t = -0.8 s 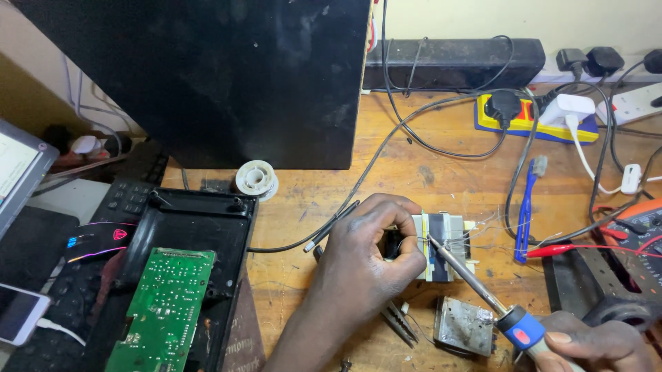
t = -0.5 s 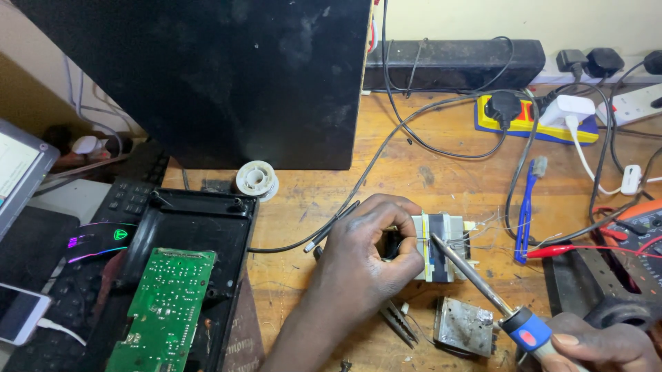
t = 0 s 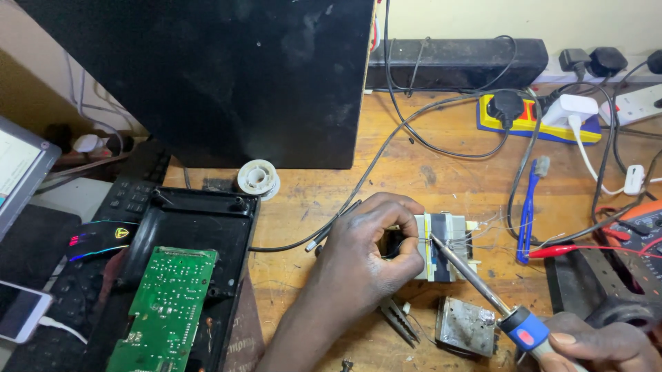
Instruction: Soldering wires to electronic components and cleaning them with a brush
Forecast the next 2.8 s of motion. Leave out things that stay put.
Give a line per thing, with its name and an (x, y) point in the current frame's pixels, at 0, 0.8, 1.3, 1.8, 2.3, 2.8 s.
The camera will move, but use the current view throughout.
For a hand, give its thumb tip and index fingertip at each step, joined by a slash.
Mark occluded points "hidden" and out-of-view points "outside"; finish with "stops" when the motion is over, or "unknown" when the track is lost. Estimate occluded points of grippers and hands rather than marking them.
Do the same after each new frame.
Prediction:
right hand: (552, 346)/(537, 337) (556, 354)/(548, 335) (552, 345)/(536, 338) (559, 334)/(551, 355) (568, 338)/(568, 356) (562, 331)/(573, 359)

